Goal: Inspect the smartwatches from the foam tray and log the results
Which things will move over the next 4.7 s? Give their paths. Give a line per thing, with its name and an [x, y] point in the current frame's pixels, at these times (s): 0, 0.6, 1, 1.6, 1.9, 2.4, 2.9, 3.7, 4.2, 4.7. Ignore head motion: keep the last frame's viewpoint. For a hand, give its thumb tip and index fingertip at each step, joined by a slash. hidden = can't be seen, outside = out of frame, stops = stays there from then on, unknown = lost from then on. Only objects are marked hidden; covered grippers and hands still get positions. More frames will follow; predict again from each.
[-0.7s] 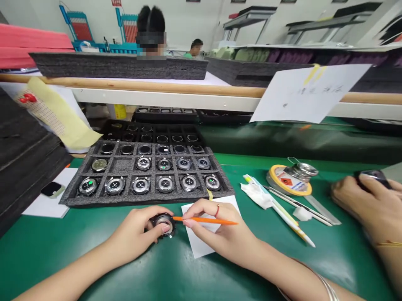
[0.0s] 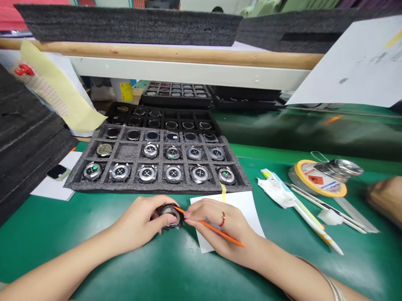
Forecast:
orange plastic pry stick: [209, 227] [209, 227] [211, 228] [210, 217] [212, 219] [216, 225] [217, 231] [208, 233] [215, 233] [202, 225]
left hand: [176, 217]/[181, 213] [178, 220]/[182, 216] [179, 219]/[182, 216] [178, 220]/[180, 214] [179, 220]/[181, 215] [180, 220]/[180, 214] [178, 221]/[179, 215] [179, 218]/[170, 213] stops
right hand: [195, 223]/[192, 229] [196, 225]/[194, 233] [199, 227]/[196, 236] [196, 215]/[199, 224] [196, 215]/[199, 224] [198, 218]/[201, 229] [200, 222]/[203, 233] [194, 225]/[199, 239] [193, 219]/[196, 230] [189, 219]/[191, 228]

